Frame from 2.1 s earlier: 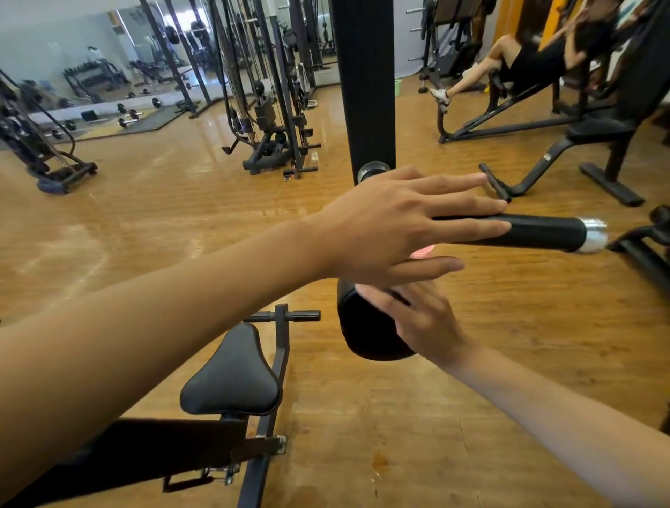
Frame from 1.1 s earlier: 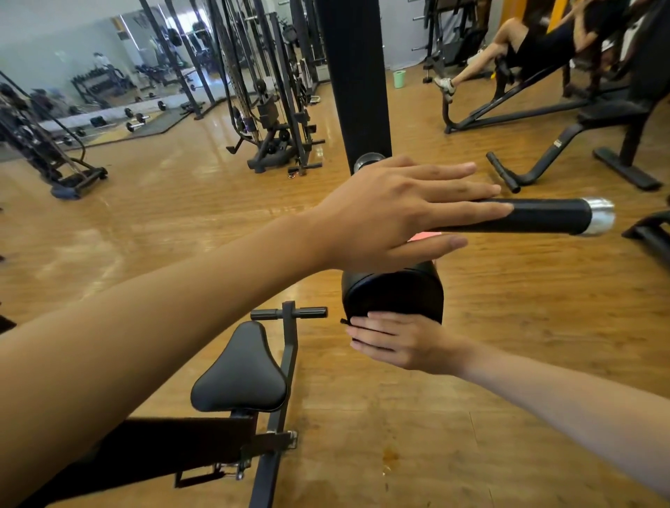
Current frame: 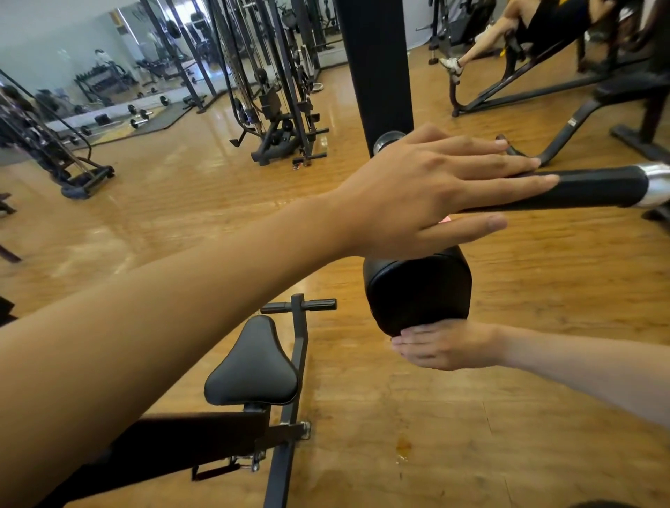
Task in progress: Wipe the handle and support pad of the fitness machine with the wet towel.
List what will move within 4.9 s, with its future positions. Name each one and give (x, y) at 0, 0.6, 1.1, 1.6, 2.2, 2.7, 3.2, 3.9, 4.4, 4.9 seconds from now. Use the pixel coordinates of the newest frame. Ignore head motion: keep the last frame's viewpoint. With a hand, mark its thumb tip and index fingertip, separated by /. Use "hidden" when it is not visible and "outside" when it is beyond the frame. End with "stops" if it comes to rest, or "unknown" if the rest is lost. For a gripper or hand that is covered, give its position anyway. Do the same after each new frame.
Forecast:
dark grey and purple towel: (403, 340) (369, 316) (402, 350) (391, 351) (389, 317) (404, 341) (408, 340) (417, 339) (411, 305) (411, 284)
left hand: (494, 210)/(534, 168) (487, 213)/(531, 172) (477, 216)/(520, 176) (476, 212)/(515, 178) (476, 208)/(518, 179) (479, 204)/(518, 177) (484, 200)/(523, 173) (484, 205)/(519, 179) (476, 201)/(514, 172) (479, 197)/(515, 169)
right hand: (421, 346)/(401, 351) (382, 318)/(365, 310) (423, 345)/(403, 346) (409, 348)/(391, 349) (407, 315)/(386, 314) (421, 339)/(406, 340) (422, 334)/(411, 337) (435, 338)/(418, 336) (422, 307)/(408, 304) (429, 291)/(414, 289)

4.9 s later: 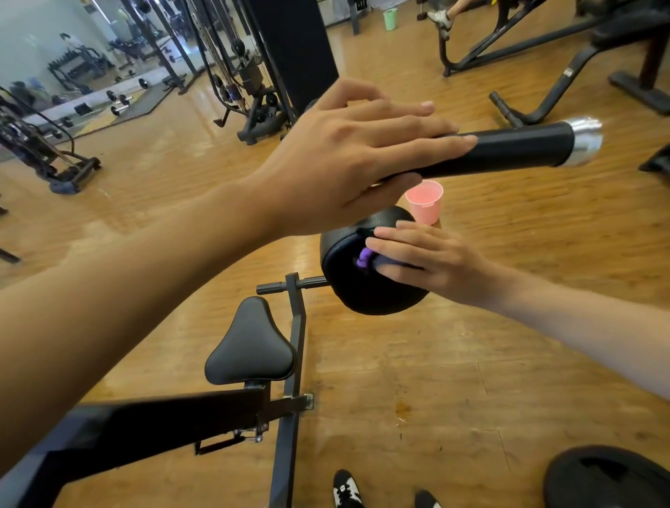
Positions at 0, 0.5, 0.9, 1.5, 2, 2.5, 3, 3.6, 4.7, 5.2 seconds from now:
dark grey and purple towel: (379, 258) (359, 310) (348, 319) (390, 328) (375, 266) (414, 291) (404, 305) (358, 285) (353, 270) (364, 323)
left hand: (419, 161)/(456, 127) (418, 163)/(456, 133) (412, 167)/(452, 135) (416, 165)/(459, 128) (426, 154)/(466, 119) (449, 140)/(486, 108) (426, 158)/(462, 126) (419, 169)/(456, 139) (419, 163)/(460, 131) (416, 165)/(456, 135)
right hand: (397, 263)/(382, 262) (377, 307)/(358, 304) (368, 317)/(352, 317) (406, 326)/(387, 323) (391, 269)/(372, 265) (436, 288)/(416, 287) (418, 293)/(401, 295) (368, 284)/(343, 277) (361, 273)/(342, 266) (380, 318)/(368, 318)

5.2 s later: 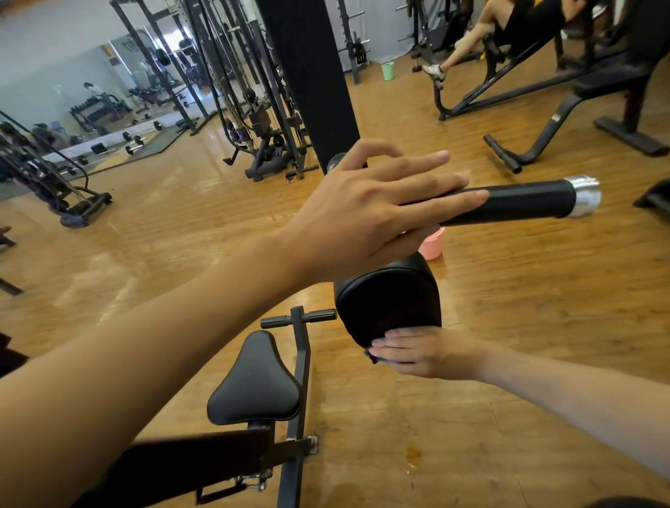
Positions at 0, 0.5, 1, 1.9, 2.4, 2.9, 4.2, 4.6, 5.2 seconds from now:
dark grey and purple towel: (377, 354) (369, 339) (361, 293) (365, 331) (374, 343) (371, 332) (412, 311) (421, 302) (427, 314)
left hand: (434, 205)/(469, 179) (438, 197)/(472, 170) (444, 196)/(479, 170) (454, 186)/(488, 160) (454, 182)/(488, 156) (454, 186)/(491, 161) (462, 179)/(497, 152) (469, 180)/(504, 153) (449, 183)/(483, 159)
right hand: (393, 349)/(380, 349) (383, 333)/(371, 335) (374, 301)/(359, 292) (381, 333)/(369, 329) (386, 340)/(384, 345) (387, 332)/(373, 332) (429, 311)/(419, 311) (440, 307)/(427, 304) (444, 308)/(429, 309)

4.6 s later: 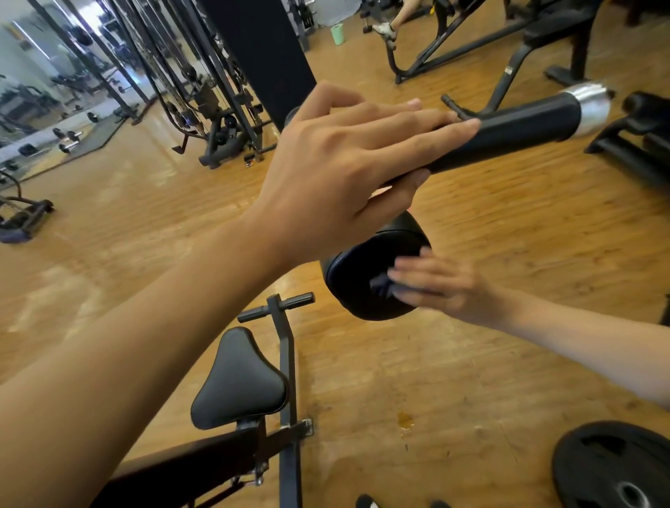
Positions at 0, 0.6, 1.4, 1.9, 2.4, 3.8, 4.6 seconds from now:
dark grey and purple towel: (389, 286) (397, 298) (322, 306) (317, 311) (360, 334) (376, 270) (350, 296)
left hand: (420, 149)/(458, 112) (398, 155)/(434, 121) (388, 158)/(426, 125) (398, 166)/(434, 130) (413, 163)/(450, 125) (388, 170)/(426, 135) (382, 172)/(419, 136)
right hand: (410, 288)/(396, 288) (414, 290)/(398, 293) (346, 301)/(322, 299) (342, 312)/(321, 312) (378, 334)/(369, 336) (399, 264)/(379, 264) (372, 294)/(349, 289)

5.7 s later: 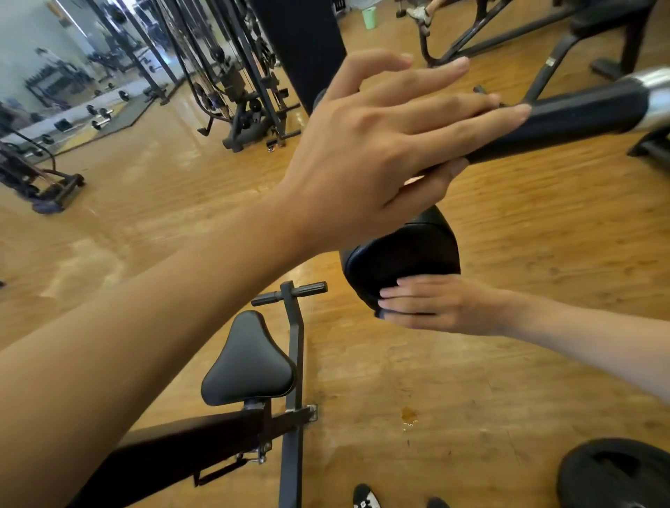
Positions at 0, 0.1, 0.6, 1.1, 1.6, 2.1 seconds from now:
dark grey and purple towel: (385, 310) (380, 279) (427, 271) (423, 269) (426, 279) (412, 298)
left hand: (456, 137)/(501, 97) (454, 133)/(499, 94) (461, 137)/(505, 93) (431, 148)/(476, 111) (447, 146)/(489, 105) (464, 148)/(518, 109)
right hand: (411, 305)/(388, 305) (403, 272)/(383, 262) (461, 259)/(431, 249) (443, 271)/(439, 241) (435, 286)/(454, 247) (407, 310)/(450, 288)

